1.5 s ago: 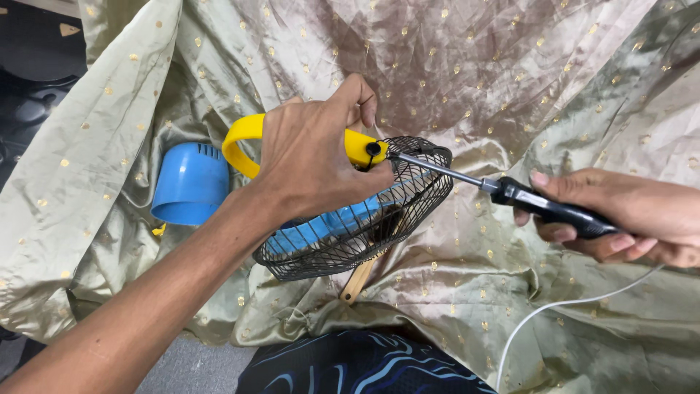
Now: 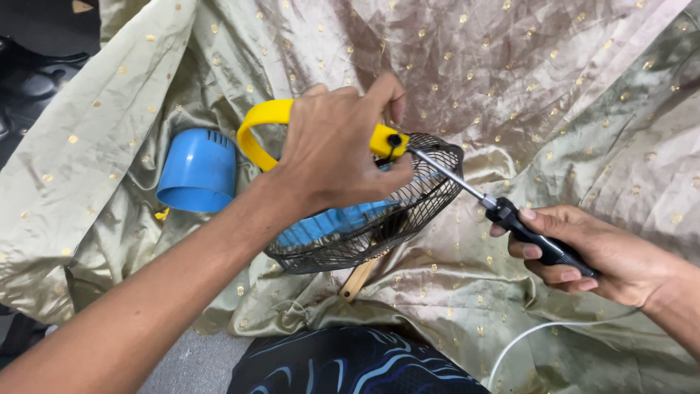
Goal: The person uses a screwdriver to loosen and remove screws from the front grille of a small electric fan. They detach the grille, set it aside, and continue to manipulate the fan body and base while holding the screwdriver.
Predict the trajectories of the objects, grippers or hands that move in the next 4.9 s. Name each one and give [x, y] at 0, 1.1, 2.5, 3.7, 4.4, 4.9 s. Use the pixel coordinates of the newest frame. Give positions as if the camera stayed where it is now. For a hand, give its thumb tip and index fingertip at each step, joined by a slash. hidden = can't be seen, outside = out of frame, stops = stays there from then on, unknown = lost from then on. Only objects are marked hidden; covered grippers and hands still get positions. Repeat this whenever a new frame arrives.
small electric fan with blue blades, black grille and yellow stand: [359, 204] [366, 184] [348, 154] [344, 170] [346, 167] [343, 172]
black-handled screwdriver: [510, 219] [427, 225] [425, 274] stops
left hand: [401, 159]/[389, 114] [350, 256]/[287, 197] [262, 99]/[293, 99] [295, 197]/[268, 167] [298, 197]/[280, 166] [305, 205]/[281, 212]
right hand: [524, 211]/[520, 245] [421, 212]/[430, 188] [428, 145]/[420, 156] [402, 160]/[391, 177] [402, 157]/[394, 181] [394, 157]/[389, 189]

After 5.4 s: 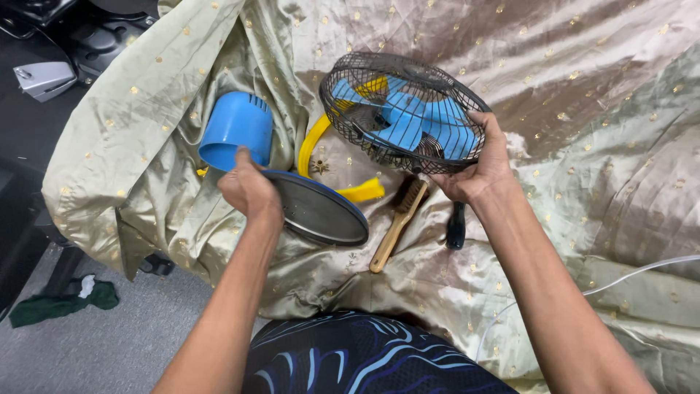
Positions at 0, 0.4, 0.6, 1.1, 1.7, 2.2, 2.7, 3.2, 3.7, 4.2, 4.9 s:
small electric fan with blue blades, black grille and yellow stand: [396, 126] [364, 110] [355, 109] [361, 111] [344, 117] [370, 122] [366, 125] [369, 120] [371, 117] [361, 116] [358, 115]
small yellow plastic clip: [202, 171] [202, 171] [202, 171] [202, 171] [202, 171] [200, 170] [194, 173] [342, 156] [365, 175] [345, 167] [341, 171]
left hand: [240, 146]/[262, 171] [245, 190]/[265, 183] [249, 189]/[265, 190] [259, 185]/[268, 189] [236, 191]/[232, 196] [199, 177]/[199, 160] [190, 180]/[186, 172] [335, 158]/[342, 152] [363, 167]/[358, 169] [334, 162]/[324, 156] [333, 166]/[330, 161]
right hand: [471, 109]/[438, 123] [429, 80]/[404, 94] [412, 75]/[388, 88] [410, 80]/[387, 93] [397, 112]/[378, 120] [425, 117]/[408, 126] [420, 117]/[403, 125] [424, 114]/[405, 121] [420, 111]/[400, 119] [407, 109]/[389, 118] [403, 108]/[389, 115]

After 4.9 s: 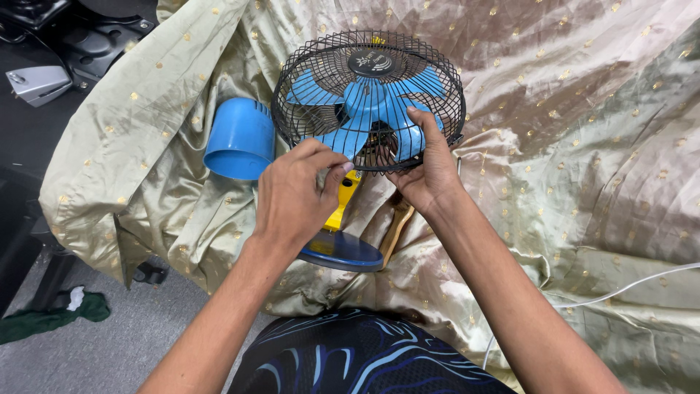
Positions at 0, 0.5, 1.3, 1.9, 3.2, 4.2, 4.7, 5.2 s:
small electric fan with blue blades, black grille and yellow stand: [369, 118] [369, 120] [369, 122] [364, 117] [365, 115] [363, 117] [354, 121] [350, 121]
black-handled screwdriver: [458, 170] [458, 170] [458, 170] [458, 170] [458, 170] [567, 158] [437, 88] [416, 97]
small yellow plastic clip: [355, 173] [353, 177] [350, 174] [348, 172] [354, 168] [351, 176] [341, 182] [334, 183]
left hand: [347, 167]/[344, 163] [354, 185]/[358, 157] [362, 193]/[357, 179] [360, 179]/[341, 165] [356, 172]/[337, 167] [356, 178]/[336, 176] [353, 183]/[331, 181] [350, 184]/[328, 180]
right hand: [412, 110]/[397, 118] [412, 111]/[396, 118] [414, 112]/[399, 118] [419, 115]/[391, 135] [465, 219]/[466, 198] [608, 120]/[599, 111] [459, 21]/outside [438, 37]/outside

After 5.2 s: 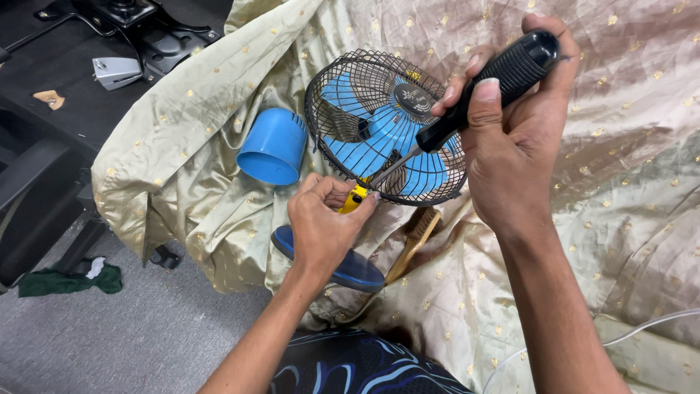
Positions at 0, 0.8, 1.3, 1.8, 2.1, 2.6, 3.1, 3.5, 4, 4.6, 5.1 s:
black-handled screwdriver: [451, 124] [444, 123] [433, 111] [427, 113] [436, 118] [439, 113] [443, 106] [439, 99] [454, 107] [466, 216] [509, 208]
left hand: [372, 197]/[352, 190] [372, 196]/[354, 190] [373, 196]/[354, 190] [375, 197]/[359, 191] [376, 197]/[360, 191] [376, 197]/[359, 192] [378, 198]/[360, 193] [379, 197]/[361, 195] [375, 199]/[362, 185] stops
right hand: [478, 79]/[527, 32] [463, 77]/[514, 30] [433, 97]/[488, 22] [438, 93]/[509, 30] [435, 89]/[511, 44] [436, 76]/[515, 32] [431, 82]/[504, 16] [429, 89]/outside [473, 76]/outside [470, 188]/[487, 154] [527, 201]/[566, 182]

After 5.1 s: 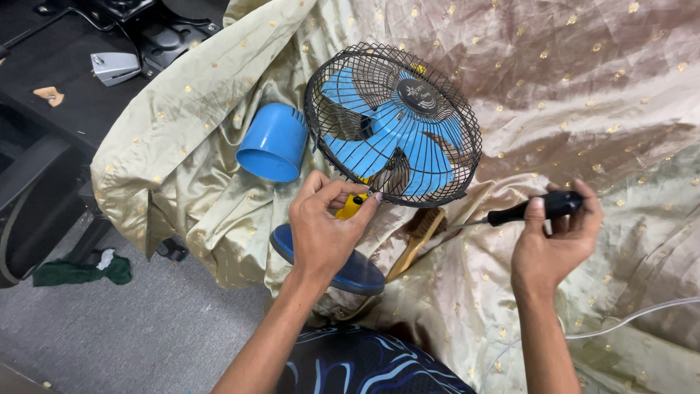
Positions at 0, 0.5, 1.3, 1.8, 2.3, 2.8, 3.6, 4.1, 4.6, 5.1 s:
black-handled screwdriver: [509, 214] [517, 165] [442, 124] [424, 114] [421, 114] [431, 115] [420, 115] [428, 122] [412, 117] [417, 114]
right hand: [534, 201]/[577, 181] [576, 151]/[658, 122] [449, 105]/[528, 27] [404, 108]/outside [406, 100]/[490, 9] [415, 79]/[494, 25] [410, 98]/[455, 3] [427, 90]/[509, 31] [406, 93]/[477, 34] [408, 101]/[490, 26]

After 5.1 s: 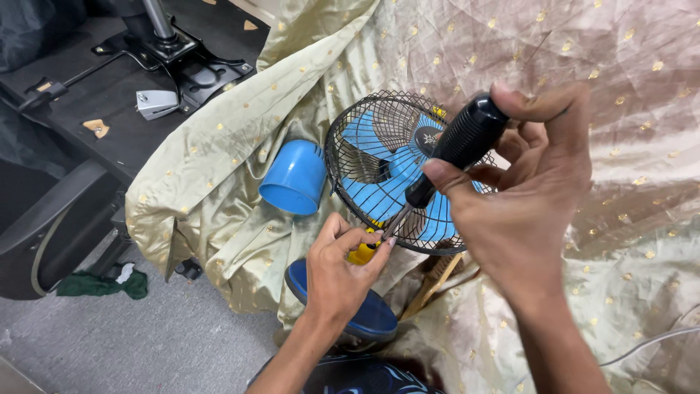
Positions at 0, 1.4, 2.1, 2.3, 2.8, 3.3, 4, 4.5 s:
small electric fan with blue blades, black grille and yellow stand: [398, 181] [402, 183] [418, 203] [415, 197] [400, 196] [402, 190] stops
black-handled screwdriver: [436, 173] [429, 178] [444, 179] [445, 183] [418, 201] [421, 186] [426, 187] [431, 164]
small yellow plastic clip: hidden [377, 232] [396, 249] [389, 246] [378, 236] [375, 232] [365, 230] [367, 229]
left hand: [389, 243]/[376, 235] [398, 239]/[375, 253] [417, 260]/[408, 271] [415, 269]/[405, 272] [413, 253]/[393, 255] [416, 253]/[408, 237] [405, 252]/[397, 236] [406, 251]/[399, 239]
right hand: [428, 158]/[508, 102] [455, 61]/[474, 118] [469, 73]/[455, 112] [488, 83]/[477, 141] [452, 159]/[480, 172] [441, 100]/[467, 141] [478, 86]/[474, 132] [497, 62]/[469, 114]

